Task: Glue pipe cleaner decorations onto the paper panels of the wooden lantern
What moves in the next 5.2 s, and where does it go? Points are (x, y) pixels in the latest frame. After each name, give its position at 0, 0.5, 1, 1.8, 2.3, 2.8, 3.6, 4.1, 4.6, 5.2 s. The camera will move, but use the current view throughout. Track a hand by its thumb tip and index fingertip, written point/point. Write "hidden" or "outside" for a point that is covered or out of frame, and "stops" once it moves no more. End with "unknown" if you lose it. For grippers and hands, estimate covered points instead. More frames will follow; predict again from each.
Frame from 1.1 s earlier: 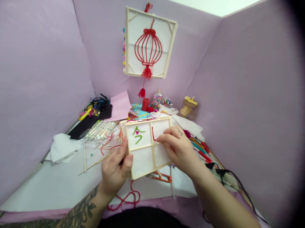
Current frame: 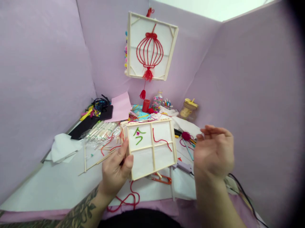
lavender hot glue gun: (185, 167) (185, 167) (185, 167) (185, 167) (185, 167) (185, 167) (185, 167) (182, 161) (183, 157) (184, 146)
left hand: (131, 155)/(129, 137) (131, 155)/(128, 137) (130, 155)/(128, 138) (131, 156)/(129, 138) (130, 155)/(127, 138) (126, 154)/(122, 137) (125, 153)/(119, 138) (127, 153)/(121, 138) (129, 155)/(125, 138) (131, 157)/(128, 141)
right hand: (210, 137)/(210, 133) (165, 169)/(166, 160) (163, 166)/(162, 157) (163, 167)/(164, 160) (193, 159)/(197, 166) (195, 164)/(198, 169) (187, 160)/(187, 161) (180, 167)/(178, 153) unknown

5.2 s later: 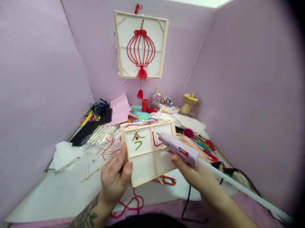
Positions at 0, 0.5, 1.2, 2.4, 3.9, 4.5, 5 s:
lavender hot glue gun: (180, 148) (178, 147) (178, 147) (177, 147) (177, 146) (178, 146) (216, 210)
right hand: (171, 153)/(170, 153) (169, 150)/(171, 153) (169, 150)/(171, 150) (168, 149)/(171, 157) (167, 149)/(175, 159) (168, 148)/(175, 158) (192, 209)/(192, 200)

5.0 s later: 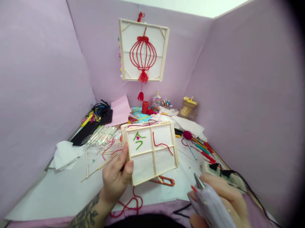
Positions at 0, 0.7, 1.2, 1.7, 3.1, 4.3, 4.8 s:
lavender hot glue gun: (211, 204) (178, 148) (176, 148) (175, 148) (176, 148) (176, 150) (177, 151)
right hand: (189, 206)/(190, 197) (168, 151)/(170, 153) (167, 150)/(171, 154) (167, 150)/(168, 151) (167, 150)/(173, 158) (168, 151)/(172, 156) (169, 152)/(173, 157)

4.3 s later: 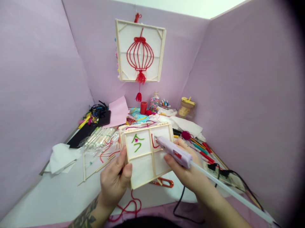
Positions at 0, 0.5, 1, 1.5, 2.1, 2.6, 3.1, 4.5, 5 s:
wooden lantern frame with paper panels: (150, 155) (150, 155) (150, 155) (149, 155) (149, 154) (149, 154) (150, 154) (148, 153) (145, 151)
lavender hot glue gun: (175, 151) (176, 153) (176, 155) (176, 158) (178, 160) (179, 161) (179, 161) (216, 147) (181, 166)
left hand: (128, 164)/(124, 146) (128, 163)/(126, 146) (129, 164)/(125, 146) (128, 163)/(124, 146) (129, 163)/(124, 145) (128, 163)/(124, 145) (128, 164)/(124, 146) (126, 162)/(123, 144) (123, 159)/(117, 143)
right hand: (166, 153)/(170, 158) (167, 154)/(172, 159) (167, 157)/(172, 161) (167, 160)/(174, 167) (169, 162)/(175, 170) (169, 164)/(174, 170) (169, 164)/(176, 173) (201, 150)/(201, 148) (188, 167)/(179, 155)

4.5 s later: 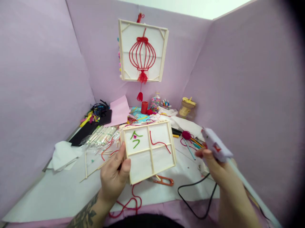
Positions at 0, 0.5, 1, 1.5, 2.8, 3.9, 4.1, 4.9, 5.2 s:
lavender hot glue gun: (216, 146) (181, 165) hidden hidden hidden hidden hidden hidden hidden
right hand: (201, 150)/(202, 147) (188, 166)/(179, 155) (165, 148)/(168, 142) (164, 141)/(162, 145) (158, 135)/(157, 139) (166, 140)/(159, 138) (165, 141)/(159, 135) (165, 148)/(162, 146) (166, 147)/(161, 144)

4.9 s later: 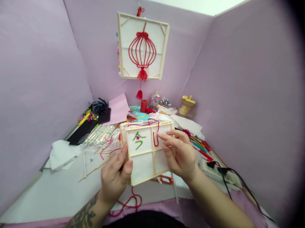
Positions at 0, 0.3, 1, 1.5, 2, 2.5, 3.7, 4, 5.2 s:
short red yarn piece: (157, 139) (157, 139) (157, 139) (157, 139) (157, 139) (155, 137) (153, 136) stops
left hand: (130, 161)/(127, 142) (129, 160)/(127, 142) (129, 161)/(127, 143) (129, 161)/(128, 144) (130, 161)/(126, 143) (128, 160)/(125, 143) (125, 158)/(119, 144) stops
right hand: (166, 147)/(163, 146) (166, 146)/(161, 143) (169, 146)/(164, 143) (172, 150)/(167, 149) (171, 157)/(166, 157) (191, 159)/(189, 160) (206, 162)/(203, 161) (204, 166)/(202, 163) (184, 165)/(179, 154)

